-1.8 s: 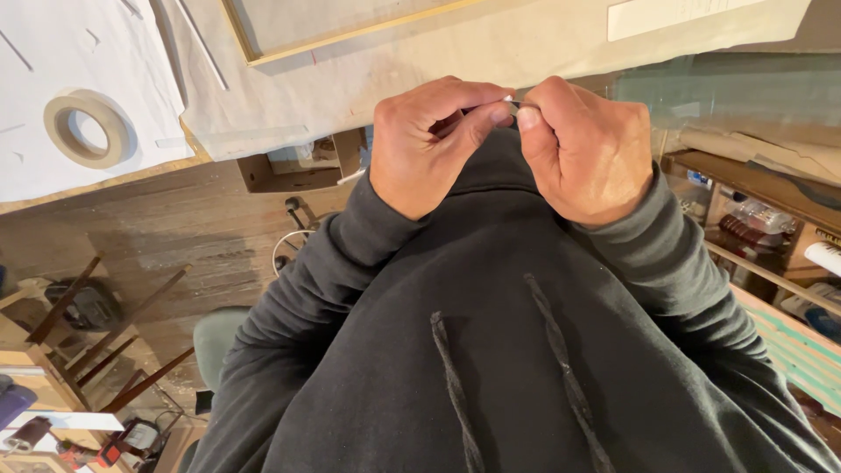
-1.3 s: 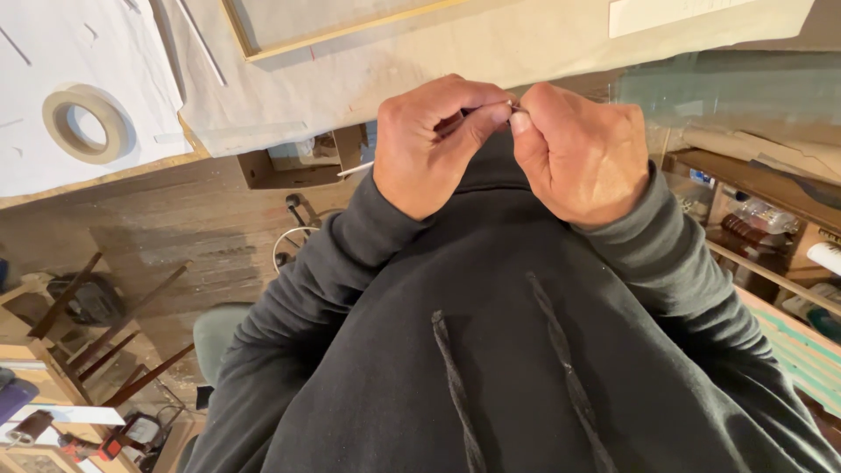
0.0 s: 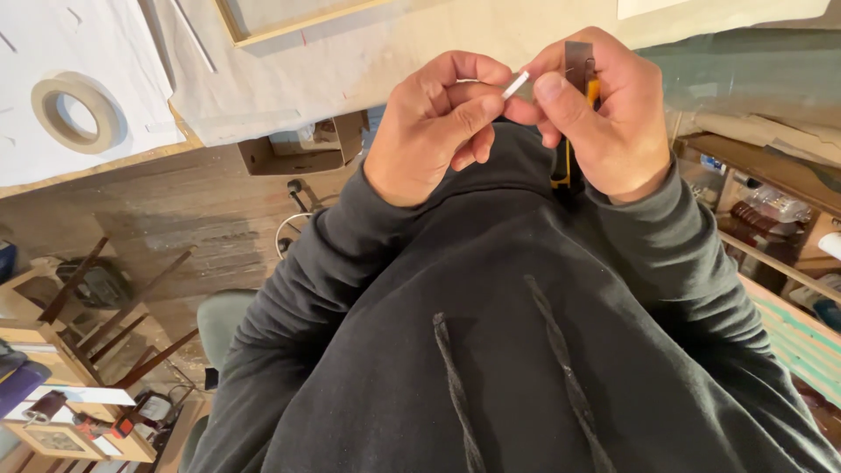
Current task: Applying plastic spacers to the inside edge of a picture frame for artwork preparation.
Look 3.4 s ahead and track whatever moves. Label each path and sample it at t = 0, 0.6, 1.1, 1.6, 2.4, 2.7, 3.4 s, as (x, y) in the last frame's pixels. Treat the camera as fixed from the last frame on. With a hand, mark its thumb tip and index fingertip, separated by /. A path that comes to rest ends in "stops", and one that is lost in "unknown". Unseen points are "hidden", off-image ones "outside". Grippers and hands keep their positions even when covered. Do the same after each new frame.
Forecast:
thin white plastic spacer strip: (506, 95) (563, 65) (565, 71) (577, 90) (481, 133) (410, 135) (418, 134)
yellow and black utility knife: (578, 116) (770, 99) (773, 108) (790, 132) (589, 143) (558, 129) (518, 109)
left hand: (487, 92)/(504, 74) (357, 112)/(366, 109) (361, 118)/(370, 115) (357, 121)/(361, 112) (482, 161)/(486, 126) (481, 110)/(493, 93) (491, 113)/(493, 103)
right hand: (543, 75)/(538, 77) outside/(808, 46) outside/(834, 83) outside (573, 95)/(569, 104) (558, 82)/(544, 93) (510, 98)/(527, 120)

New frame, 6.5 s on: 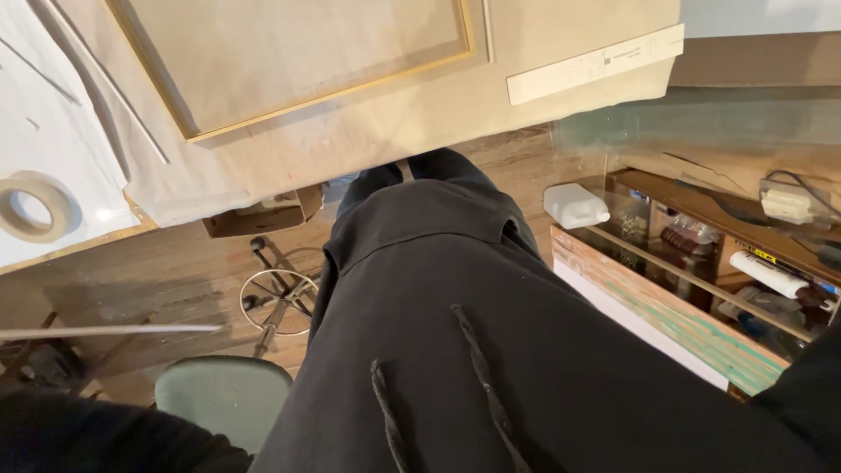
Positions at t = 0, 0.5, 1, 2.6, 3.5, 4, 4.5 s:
thin white plastic spacer strip: hidden (290, 197) (308, 168) (313, 157) (234, 206) (233, 201) (218, 191)
yellow and black utility knife: hidden hidden hidden hidden (485, 19) (485, 19) (443, 75)

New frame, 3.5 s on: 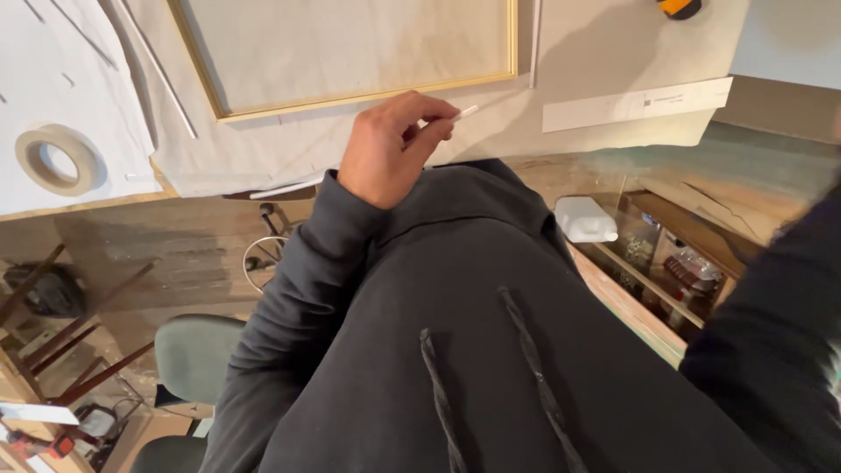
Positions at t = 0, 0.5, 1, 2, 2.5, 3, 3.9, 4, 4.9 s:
thin white plastic spacer strip: (361, 166) (357, 161) (361, 149) (308, 112) (313, 108) (317, 106) (385, 137) (306, 170) (298, 174)
yellow and black utility knife: (678, 7) (678, 7) (619, 62) (510, 162) (508, 166) (512, 174) (559, 161) (531, 162) (505, 123)
left hand: (445, 124)/(449, 113) (464, 127)/(467, 118) (468, 136)/(472, 125) (469, 166)/(460, 141) (471, 172)/(464, 144) (478, 181)/(471, 150) (456, 127)/(449, 122) (446, 117)/(447, 113) (436, 92)/(446, 92)

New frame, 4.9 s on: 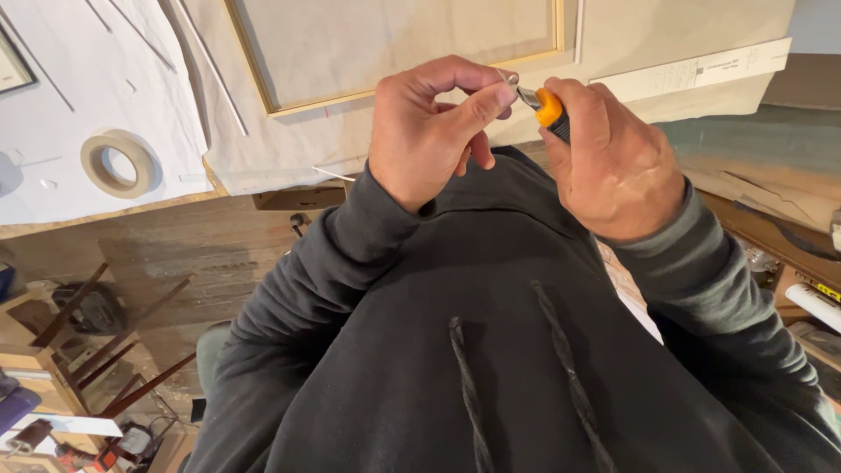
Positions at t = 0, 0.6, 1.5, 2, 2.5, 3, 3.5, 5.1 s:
thin white plastic spacer strip: (368, 177) (368, 178) (367, 177) (410, 150) (439, 139) (491, 141) (495, 145) (287, 95)
yellow and black utility knife: (557, 118) (560, 123) (557, 128) (563, 130) (599, 158) (651, 156) (660, 147) (548, 153)
left hand: (501, 90)/(507, 90) (503, 95)/(511, 99) (500, 99)/(506, 102) (512, 105)/(516, 100) (596, 121)/(594, 115) (591, 119)/(602, 88) (597, 119)/(604, 101) (18, 56)/(33, 63)
right hand: (546, 135)/(558, 80) (551, 135)/(564, 86) (551, 139)/(560, 90) (558, 141)/(569, 90) (581, 162)/(612, 130) (653, 142)/(660, 120) (659, 137)/(659, 116) (514, 184)/(514, 171)

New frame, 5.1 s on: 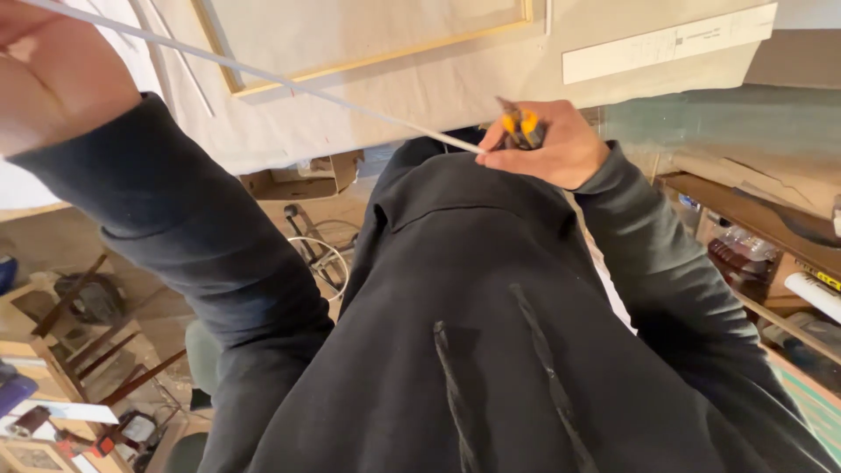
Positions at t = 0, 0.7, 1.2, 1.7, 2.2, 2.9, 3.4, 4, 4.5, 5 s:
thin white plastic spacer strip: (250, 71) (378, 94) (398, 134) (370, 121) (357, 98) (356, 89) (356, 86) (345, 96) (404, 109) (411, 103)
yellow and black utility knife: (523, 129) (595, 92) (624, 93) (535, 131) (533, 126) (535, 130) (536, 134) (562, 117) (614, 81) (556, 98)
left hand: outside (105, 94)/(53, 73) (483, 101)/(501, 72) (505, 133)/(510, 103) (502, 135)/(509, 100) (502, 134)/(500, 106) (508, 137)/(505, 108) (507, 121)/(503, 97) (476, 64)/(490, 59) (490, 66)/(499, 62)
right hand: (488, 162)/(489, 149) (550, 84)/(572, 74) (593, 104)/(634, 30) (527, 119)/(532, 119) (507, 114)/(530, 109) (508, 117)/(530, 115) (506, 117)/(531, 117) (550, 107)/(545, 109) (579, 95)/(605, 48) (553, 116)/(570, 35)

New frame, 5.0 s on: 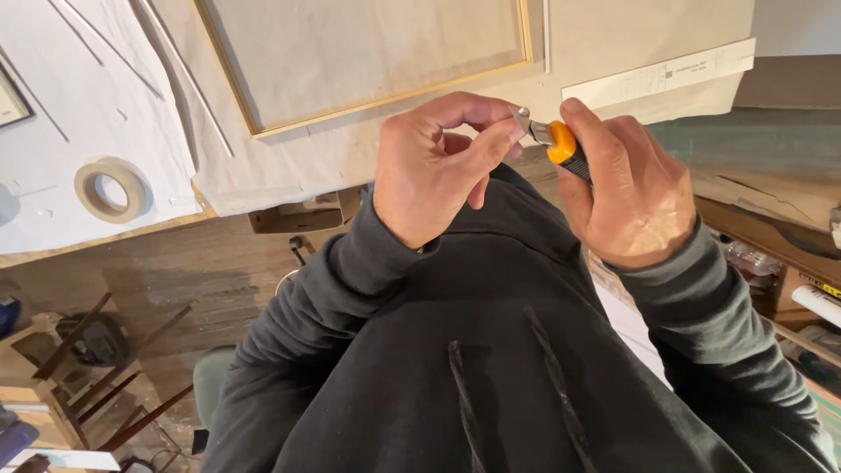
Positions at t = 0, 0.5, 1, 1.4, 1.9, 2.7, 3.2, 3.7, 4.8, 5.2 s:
thin white plastic spacer strip: (440, 158) (437, 159) (435, 162) (436, 162) (436, 163) (421, 182) (444, 173) (480, 146) (426, 201) (508, 139)
yellow and black utility knife: (566, 148) (564, 145) (563, 148) (564, 146) (565, 150) (570, 155) (571, 155) (727, 122) (674, 83) (674, 83)
left hand: (509, 127)/(516, 122) (504, 127)/(512, 123) (503, 127)/(509, 123) (503, 126)/(510, 124) (504, 128)/(511, 126) (516, 134)/(519, 133) (523, 140)/(525, 135) (547, 135)/(552, 127) (558, 155)/(532, 135) (434, 175)/(431, 168)
right hand: (564, 163)/(577, 99) (572, 168)/(574, 98) (576, 171)/(573, 104) (573, 170)/(573, 102) (566, 169)/(570, 108) (567, 172)/(575, 114) (565, 171)/(576, 117) (658, 147)/(689, 108) (561, 146)/(562, 144) (696, 80)/(689, 94)

